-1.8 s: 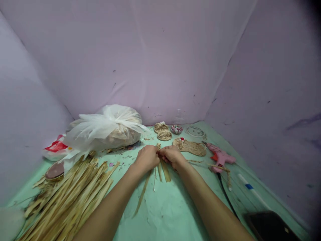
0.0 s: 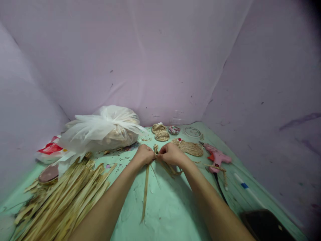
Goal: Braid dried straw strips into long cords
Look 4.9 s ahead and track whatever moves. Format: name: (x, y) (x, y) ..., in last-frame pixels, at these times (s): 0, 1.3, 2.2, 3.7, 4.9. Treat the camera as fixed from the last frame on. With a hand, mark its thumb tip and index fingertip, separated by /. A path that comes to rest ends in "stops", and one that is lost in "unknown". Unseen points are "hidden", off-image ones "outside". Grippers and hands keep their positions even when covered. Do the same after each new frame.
right hand: (161, 157)/(160, 159) (158, 157)/(157, 158) (161, 158)/(159, 157) (156, 164)/(155, 164) (157, 158)/(156, 158)

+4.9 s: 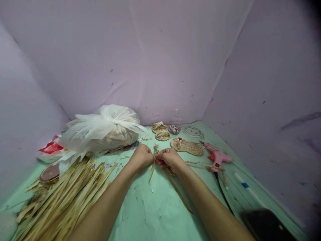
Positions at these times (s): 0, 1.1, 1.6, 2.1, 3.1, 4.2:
left hand: (153, 160)/(153, 161) (157, 158)/(160, 160) (159, 158)/(155, 158) (158, 158)/(154, 157) stops
right hand: (157, 157)/(157, 158) (159, 159)/(157, 157) (162, 159)/(160, 159) (153, 168)/(152, 166) (157, 158)/(158, 158) (166, 164)/(155, 160)

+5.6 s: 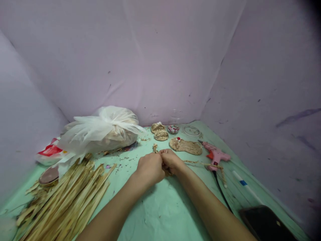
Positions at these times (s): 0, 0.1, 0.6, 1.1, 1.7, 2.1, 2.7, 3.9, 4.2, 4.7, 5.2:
long dried straw strip: hidden hidden hidden hidden (141, 171) (133, 197) (164, 195) (157, 198) (172, 199) (165, 201) (164, 201)
left hand: (159, 169)/(159, 168) (154, 166)/(154, 169) (115, 141)/(115, 143) (110, 169)/(108, 172) (150, 160)/(150, 160) (151, 162)/(151, 162) (154, 162)/(149, 163) (154, 160)/(154, 161) (154, 160)/(153, 160) (148, 159)/(147, 159) (154, 160)/(155, 158)

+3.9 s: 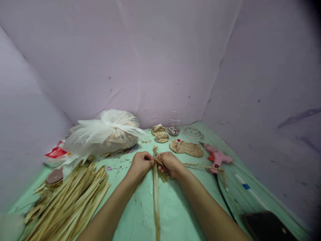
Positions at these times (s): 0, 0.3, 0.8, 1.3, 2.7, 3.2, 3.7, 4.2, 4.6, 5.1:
long dried straw strip: (156, 201) (172, 202) (164, 203) (163, 204) (178, 203) (179, 204) (181, 197) (181, 194) (175, 201) (171, 203)
left hand: (153, 162)/(153, 163) (153, 162)/(153, 162) (147, 161)/(147, 161) (154, 162)/(154, 160) (155, 161)/(155, 163) (156, 164)/(152, 163) (155, 164)/(152, 163) (155, 162)/(153, 162) (150, 164)/(152, 166) (153, 171)/(154, 172)
right hand: (157, 161)/(155, 161) (157, 161)/(156, 161) (157, 161)/(156, 160) (158, 163)/(156, 161) (158, 159)/(157, 162) (163, 163)/(163, 165) (158, 170)/(156, 171) (154, 161)/(153, 163) (154, 162)/(156, 165) (155, 163)/(156, 163)

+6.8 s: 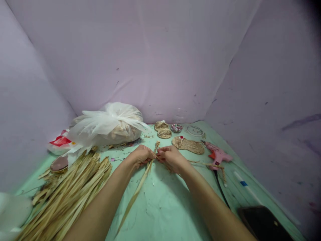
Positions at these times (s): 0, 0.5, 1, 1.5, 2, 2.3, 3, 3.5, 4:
long dried straw strip: (134, 196) (138, 196) (137, 197) (131, 194) (137, 185) (132, 190) (145, 195) (155, 198) (155, 198)
left hand: (155, 158)/(154, 158) (151, 159)/(151, 161) (154, 156)/(154, 157) (156, 160)/(154, 163) (155, 160)/(153, 161) (155, 160)/(154, 161) (152, 163)/(151, 165) (155, 161)/(154, 164) (155, 161)/(154, 163)

